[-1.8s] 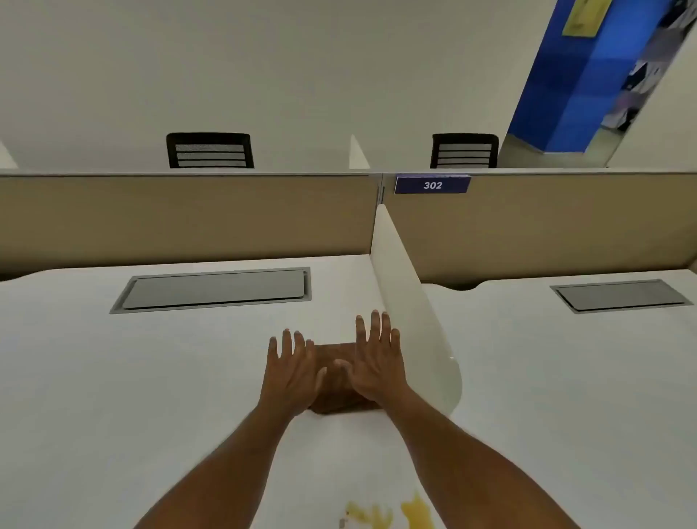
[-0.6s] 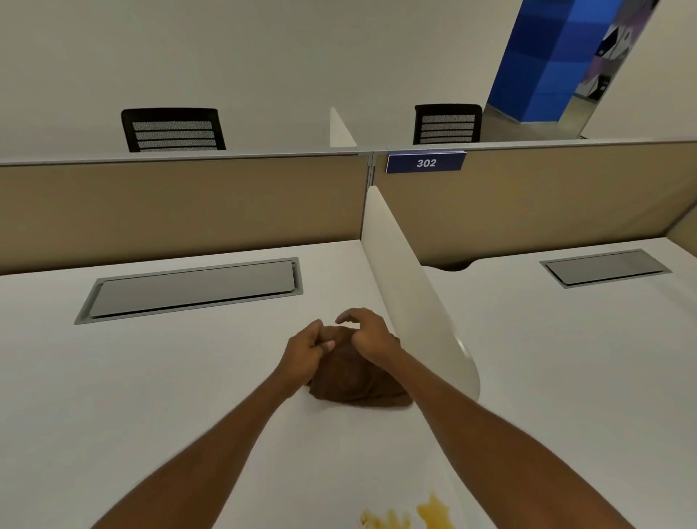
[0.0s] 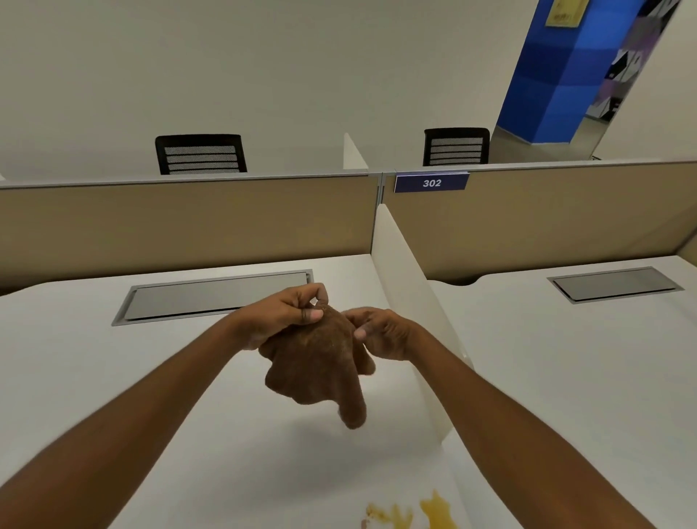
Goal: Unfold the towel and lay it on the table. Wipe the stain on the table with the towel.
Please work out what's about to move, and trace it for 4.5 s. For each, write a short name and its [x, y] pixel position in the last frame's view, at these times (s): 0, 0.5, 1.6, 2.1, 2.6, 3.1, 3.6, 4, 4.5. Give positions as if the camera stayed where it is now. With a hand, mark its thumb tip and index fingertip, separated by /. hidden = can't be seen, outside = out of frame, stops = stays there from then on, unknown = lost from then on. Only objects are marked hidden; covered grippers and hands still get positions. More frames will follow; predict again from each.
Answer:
brown towel: [318, 362] [338, 403] [361, 469] [359, 458] [360, 457] [359, 458] [363, 458] [365, 461] [353, 495]
left hand: [326, 311]/[321, 314] [325, 361]/[318, 366] [324, 408]/[320, 412] [327, 431]/[310, 404] [308, 443]/[290, 458] [312, 446]/[284, 440] [327, 427]/[310, 393] [326, 445]/[312, 416] [294, 505]/[279, 459]
right hand: [348, 339]/[328, 334] [367, 389]/[384, 382] [384, 400]/[395, 399] [386, 399]/[380, 389] [418, 419]/[416, 432] [402, 411]/[403, 409] [330, 425]/[340, 393] [330, 436]/[338, 401] [319, 475]/[331, 431]

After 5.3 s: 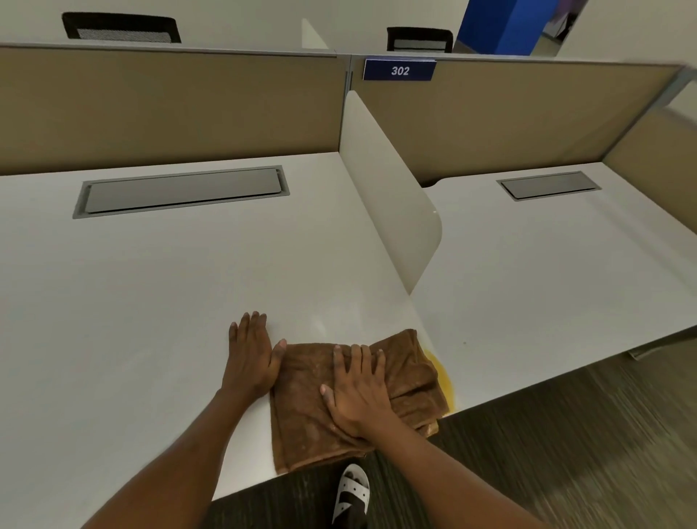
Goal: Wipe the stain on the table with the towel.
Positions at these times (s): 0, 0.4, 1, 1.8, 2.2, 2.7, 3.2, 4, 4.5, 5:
brown towel: [351, 399] [372, 398] [393, 357] [353, 316] [340, 325] [350, 381] [381, 395] [344, 303] [327, 320] [339, 379]
left hand: [280, 339]/[261, 318] [282, 341]/[261, 321] [284, 345]/[262, 321] [277, 343]/[256, 318] [258, 335]/[228, 322] [275, 351]/[246, 333] [283, 348]/[252, 337] [271, 353]/[244, 337] [264, 342]/[242, 331] [253, 345]/[234, 334]
right hand: [321, 382]/[339, 346] [376, 378]/[404, 360] [399, 335]/[428, 326] [336, 286]/[357, 272] [311, 313]/[328, 291] [327, 372]/[339, 343] [372, 370]/[389, 346] [323, 280]/[339, 265] [295, 317]/[304, 293] [312, 379]/[321, 346]

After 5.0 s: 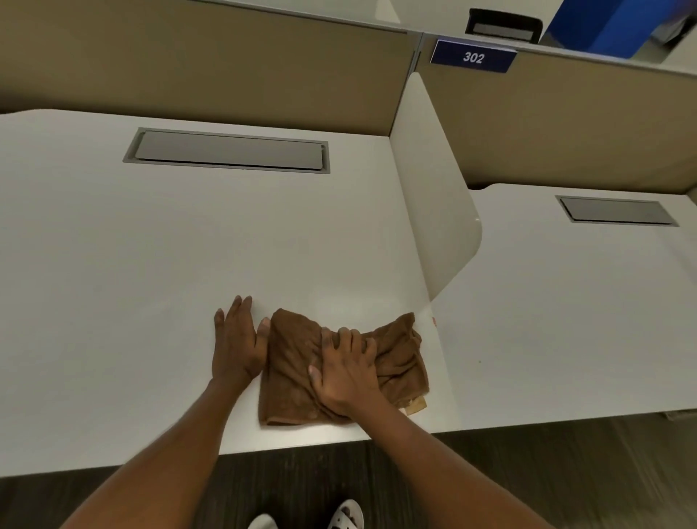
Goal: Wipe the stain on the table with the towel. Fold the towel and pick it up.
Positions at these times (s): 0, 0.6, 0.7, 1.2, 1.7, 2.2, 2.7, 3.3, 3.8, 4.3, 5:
brown towel: [340, 371] [396, 337] [393, 327] [386, 326] [375, 361] [376, 376] [409, 455] [333, 436] [321, 433] [329, 436] [431, 423]
left hand: [263, 319]/[247, 304] [270, 321]/[250, 304] [272, 321]/[251, 306] [273, 321]/[252, 305] [306, 331]/[298, 309] [362, 381]/[347, 356] [405, 467]/[402, 436] [342, 433]/[325, 396] [328, 387]/[321, 375] [334, 381]/[335, 348] [342, 386]/[335, 343]
right hand: [313, 365]/[329, 334] [393, 316]/[410, 304] [389, 307]/[405, 294] [362, 316]/[377, 303] [350, 364]/[361, 347] [373, 377]/[389, 366] [430, 455]/[452, 424] [348, 442]/[378, 434] [313, 415]/[344, 403] [327, 418]/[348, 402] [449, 406]/[459, 395]

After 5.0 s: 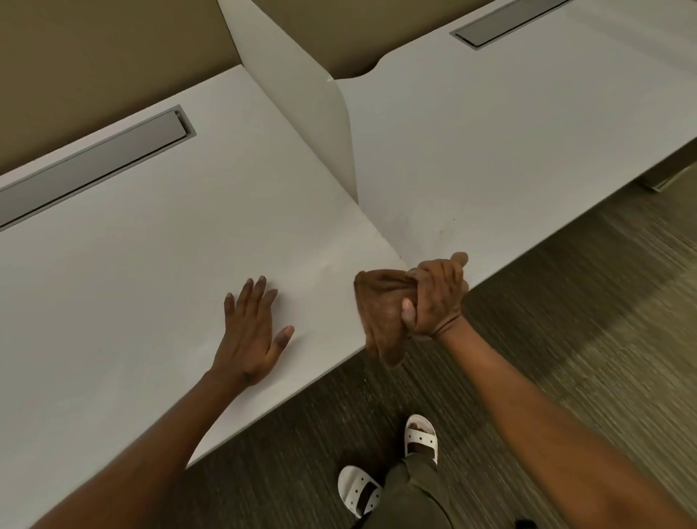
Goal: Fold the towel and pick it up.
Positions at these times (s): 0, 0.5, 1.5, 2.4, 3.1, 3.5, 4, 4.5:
brown towel: [399, 308] [368, 338] [389, 315] [396, 305] [365, 254] [359, 249] [389, 287] [389, 294]
left hand: [290, 324]/[274, 290] [287, 321]/[273, 291] [288, 323]/[272, 291] [319, 267]/[290, 257] [326, 216]/[304, 207] [327, 216]/[303, 208] [330, 216]/[305, 207] [333, 218]/[306, 209]
right hand: [404, 282]/[415, 268] [339, 327]/[348, 317] [384, 310]/[393, 285] [387, 266]/[406, 265] [338, 198]/[359, 202] [334, 192]/[337, 216] [367, 236]/[361, 253] [371, 237]/[367, 252]

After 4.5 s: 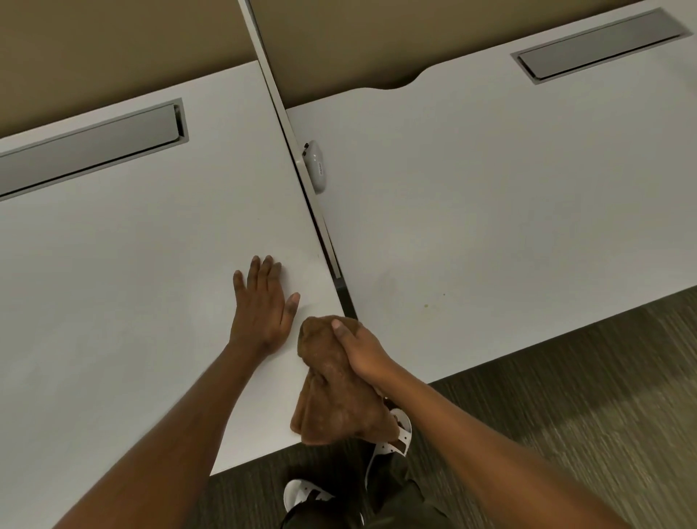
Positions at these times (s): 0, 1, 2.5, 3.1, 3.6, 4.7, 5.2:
brown towel: [338, 384] [342, 377] [339, 373] [342, 392] [336, 365] [346, 370] [293, 347]
left hand: [295, 292]/[275, 265] [293, 290]/[274, 264] [289, 290]/[272, 263] [289, 290]/[273, 265] [299, 295]/[291, 278] [381, 328]/[370, 279] [326, 319]/[322, 304]
right hand: [332, 319]/[333, 321] [332, 318]/[335, 317] [326, 315]/[327, 319] [329, 324]/[330, 328] [330, 294]/[330, 298] [365, 311]/[364, 300] [298, 293]/[298, 283]

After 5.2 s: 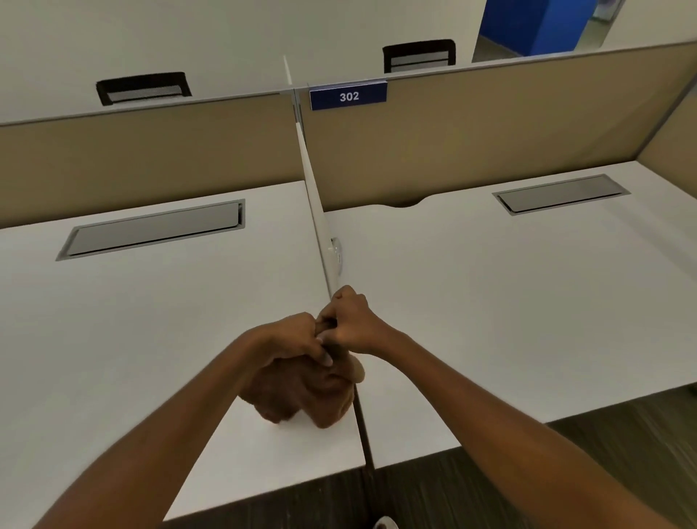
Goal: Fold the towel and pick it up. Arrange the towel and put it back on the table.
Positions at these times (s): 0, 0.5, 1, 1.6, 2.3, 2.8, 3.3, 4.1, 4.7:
brown towel: [305, 382] [271, 350] [248, 316] [189, 321] [149, 293] [127, 313] [159, 307] [196, 289] [156, 279]
left hand: [334, 362]/[331, 352] [284, 298]/[278, 306] [229, 269]/[236, 277] [149, 287]/[183, 285] [76, 262]/[107, 262] [85, 272]/[103, 272] [102, 268]/[107, 269] [160, 268]/[162, 265] [142, 231]/[159, 233]
right hand: [316, 338]/[316, 331] [336, 327]/[351, 327] [293, 300]/[278, 310] [226, 303]/[212, 320] [212, 265]/[214, 275] [167, 286]/[173, 282] [200, 262]/[204, 267] [245, 273]/[247, 265] [258, 278]/[270, 283]

